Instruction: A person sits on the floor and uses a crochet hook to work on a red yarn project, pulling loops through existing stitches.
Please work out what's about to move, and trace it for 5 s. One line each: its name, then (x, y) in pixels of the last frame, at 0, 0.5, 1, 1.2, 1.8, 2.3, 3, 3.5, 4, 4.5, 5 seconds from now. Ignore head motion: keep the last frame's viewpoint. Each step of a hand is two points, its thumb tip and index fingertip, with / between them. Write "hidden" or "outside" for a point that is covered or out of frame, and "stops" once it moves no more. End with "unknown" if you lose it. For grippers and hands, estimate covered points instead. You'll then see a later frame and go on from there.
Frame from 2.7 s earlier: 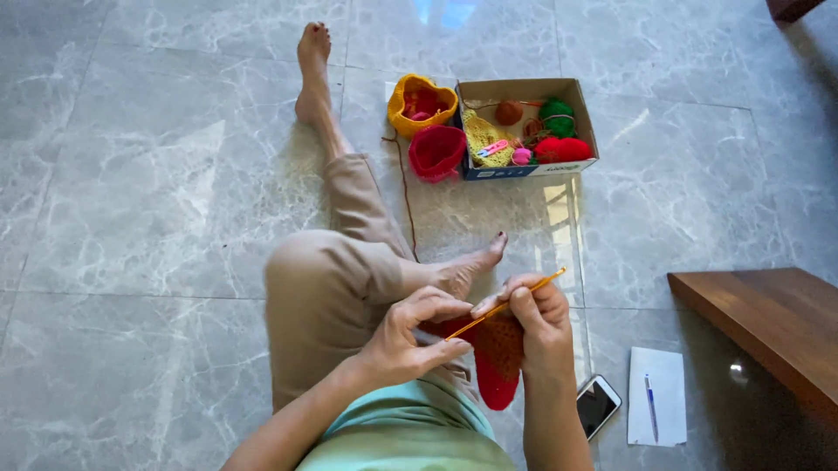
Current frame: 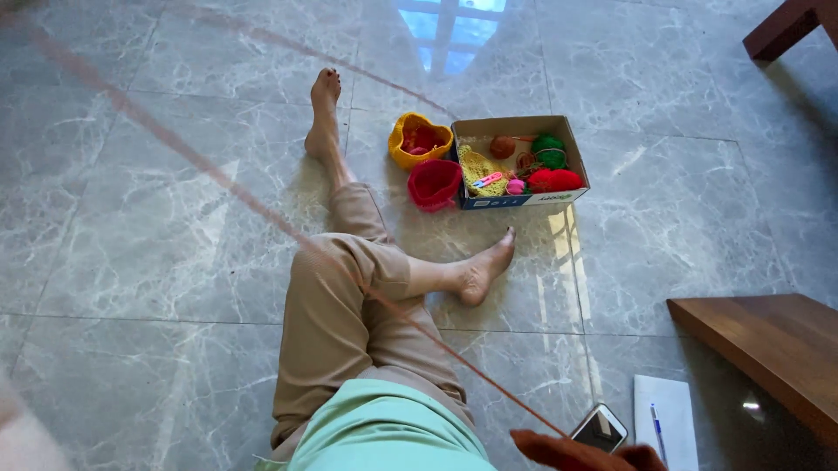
orange crochet hook: hidden (570, 420) (638, 443) (603, 460) (596, 446) (545, 382) (550, 377) (525, 378) (517, 382) (531, 373) (543, 395)
red and brown crochet piece: hidden (521, 419) (536, 429) (529, 436) (516, 437) (499, 424) (493, 419) (446, 400) (445, 407) (436, 409) (445, 403)

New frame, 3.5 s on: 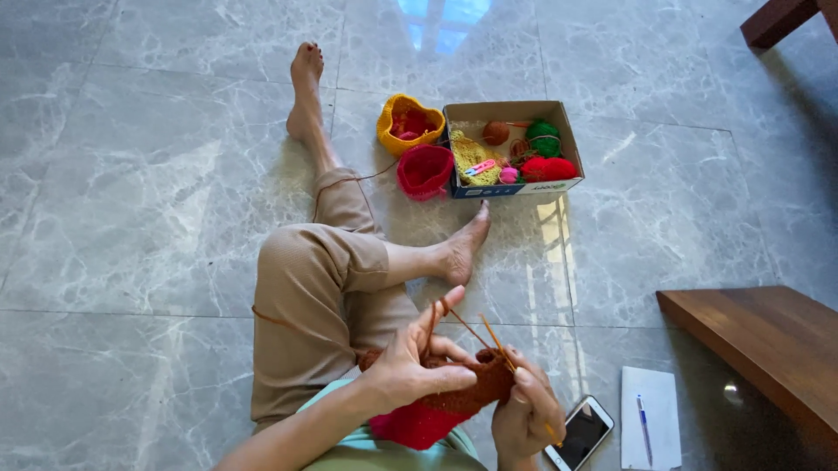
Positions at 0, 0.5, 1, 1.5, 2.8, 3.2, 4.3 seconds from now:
orange crochet hook: (519, 375) (510, 379) (524, 370) (536, 392) (542, 390) (533, 408) (493, 392)
left hand: (463, 385)/(461, 293) (468, 392)/(460, 296) (455, 388)/(470, 322) (451, 380)/(465, 323) (450, 384)/(468, 318) (453, 377)/(467, 319) (468, 388)/(475, 325)
right hand: (519, 389)/(519, 381) (509, 386)/(509, 375) (561, 366)/(536, 365) (553, 398)/(538, 390) (563, 391)/(543, 384) (534, 409)/(524, 399) (496, 419)/(499, 403)

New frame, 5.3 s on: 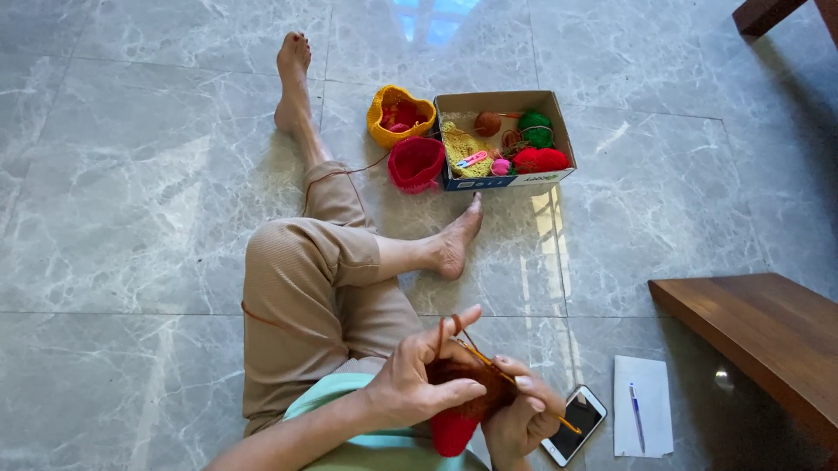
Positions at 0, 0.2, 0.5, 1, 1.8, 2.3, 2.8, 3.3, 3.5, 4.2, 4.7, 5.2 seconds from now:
orange crochet hook: (521, 390) (499, 391) (494, 381) (537, 374) (505, 393) (528, 412) (532, 393) (534, 401) (506, 380) (517, 377) (535, 395) (484, 391)
red and brown crochet piece: (465, 403) (461, 400) (443, 404) (435, 380) (436, 408) (422, 394) (431, 392) (421, 410) (434, 403) (461, 413) (458, 404) (442, 408)
left hand: (473, 392)/(482, 340) (470, 376)/(470, 339) (469, 381)/(478, 327) (461, 377)/(467, 303) (466, 390)/(460, 291) (449, 380)/(464, 292) (465, 382)/(476, 303) (441, 391)/(483, 328) (467, 390)/(481, 311) (457, 384)/(473, 322) (448, 375)/(469, 325) (461, 389)/(476, 338)
right hand: (534, 407)/(523, 389) (498, 396)/(498, 387) (504, 407)/(506, 394) (561, 383)/(542, 370) (506, 415)/(507, 397) (538, 432)/(530, 408) (559, 405)/(540, 390) (559, 412)/(541, 399) (532, 387)/(514, 378) (539, 389)/(527, 379) (555, 405)/(541, 393) (499, 422)/(499, 407)

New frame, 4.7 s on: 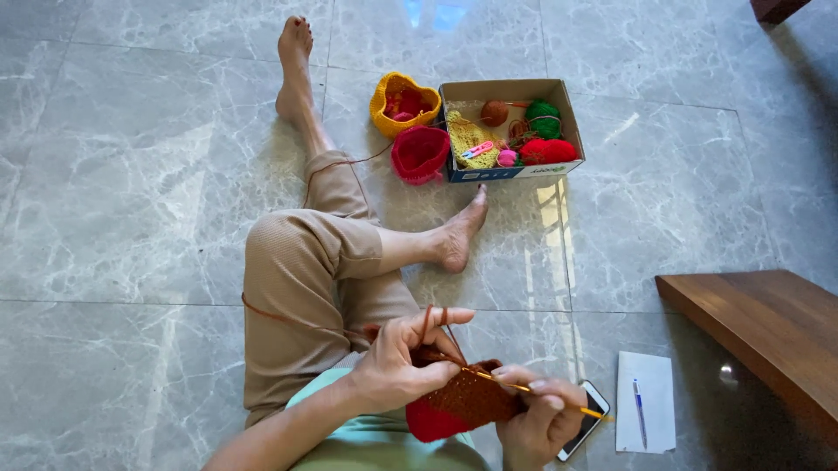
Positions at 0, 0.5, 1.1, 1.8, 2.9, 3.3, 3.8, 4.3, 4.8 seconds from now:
orange crochet hook: (537, 391) (484, 386) (508, 383) (521, 389) (516, 388) (501, 384) (548, 399) (539, 380) (528, 402)
red and brown crochet piece: (458, 400) (442, 404) (460, 415) (458, 404) (448, 406) (444, 403) (420, 394) (478, 411) (483, 423)
left hand: (448, 371)/(470, 321) (461, 385)/(477, 333) (472, 397)/(495, 362) (478, 394)/(464, 276) (473, 393)/(487, 333) (480, 388)/(478, 298) (443, 384)/(465, 340) (457, 371)/(456, 366) (444, 425)/(483, 314)
right hand: (557, 402)/(542, 390) (500, 418)/(499, 403) (532, 385)/(515, 380) (536, 409)/(528, 391) (522, 400)/(519, 386) (499, 395)/(504, 391) (574, 411)/(552, 395) (567, 383)/(546, 378) (561, 402)/(538, 396)

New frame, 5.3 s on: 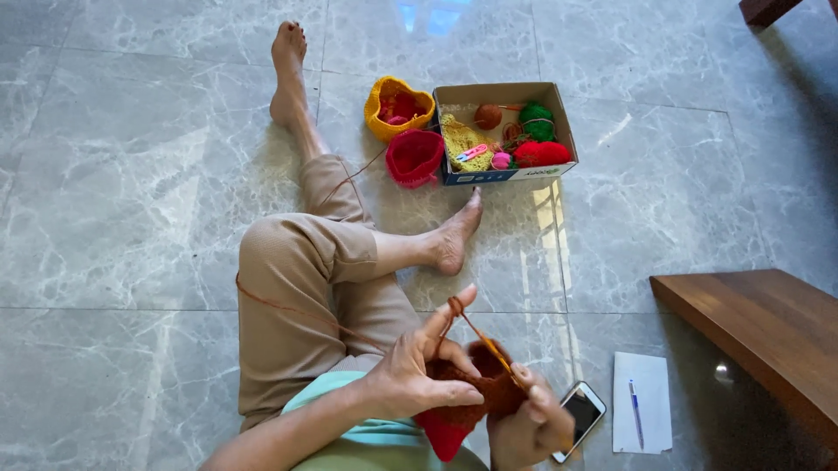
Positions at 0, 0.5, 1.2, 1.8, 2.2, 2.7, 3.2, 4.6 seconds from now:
orange crochet hook: (519, 379) (540, 388) (532, 413) (488, 377) (543, 405) (499, 381) (542, 401) (474, 296)
red and brown crochet piece: (465, 406) (447, 410) (434, 394) (450, 394) (420, 383) (461, 403) (430, 397) (414, 360)
left hand: (470, 398)/(471, 287) (452, 383)/(476, 306) (452, 374)/(468, 313) (472, 382)/(463, 288) (448, 372)/(469, 326) (477, 383)/(471, 298) (452, 376)/(475, 322) (429, 316)/(437, 321)
right hand: (535, 406)/(537, 396) (575, 396)/(551, 385) (552, 442)/(540, 412) (489, 398)/(490, 387) (568, 422)/(548, 400) (495, 386)/(499, 379) (557, 421)/(542, 395) unknown

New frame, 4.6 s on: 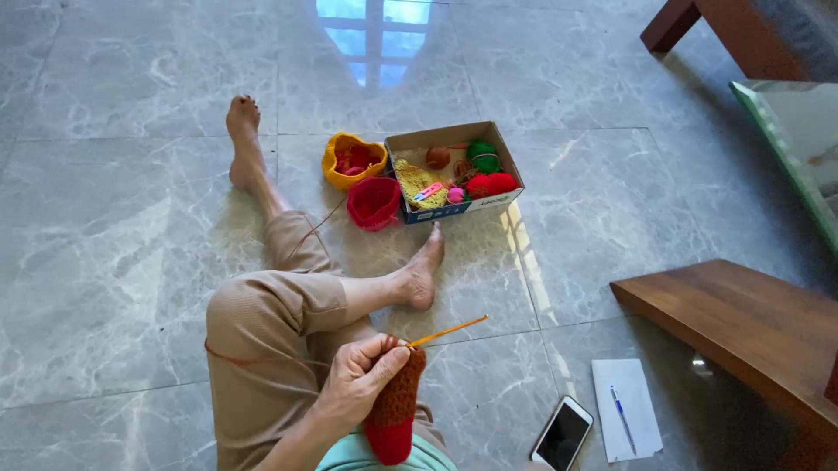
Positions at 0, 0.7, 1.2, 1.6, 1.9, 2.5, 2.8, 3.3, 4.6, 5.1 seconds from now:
orange crochet hook: (446, 331) (452, 334) (450, 354) (483, 390) (495, 383) (498, 389) (503, 388) (467, 427) (521, 419) (496, 413)
red and brown crochet piece: (394, 403) (400, 404) (392, 415) (407, 437) (431, 430) (428, 444) (420, 448) (418, 439) (408, 435) (429, 436)
left hand: (405, 356)/(414, 360) (409, 359)/(412, 364) (402, 374)/(411, 378) (425, 397)/(420, 401) (429, 412)/(403, 305) (435, 413)/(419, 312) (423, 412)/(429, 328) (436, 418)/(429, 326) (424, 408)/(440, 375) (446, 420)/(452, 342)

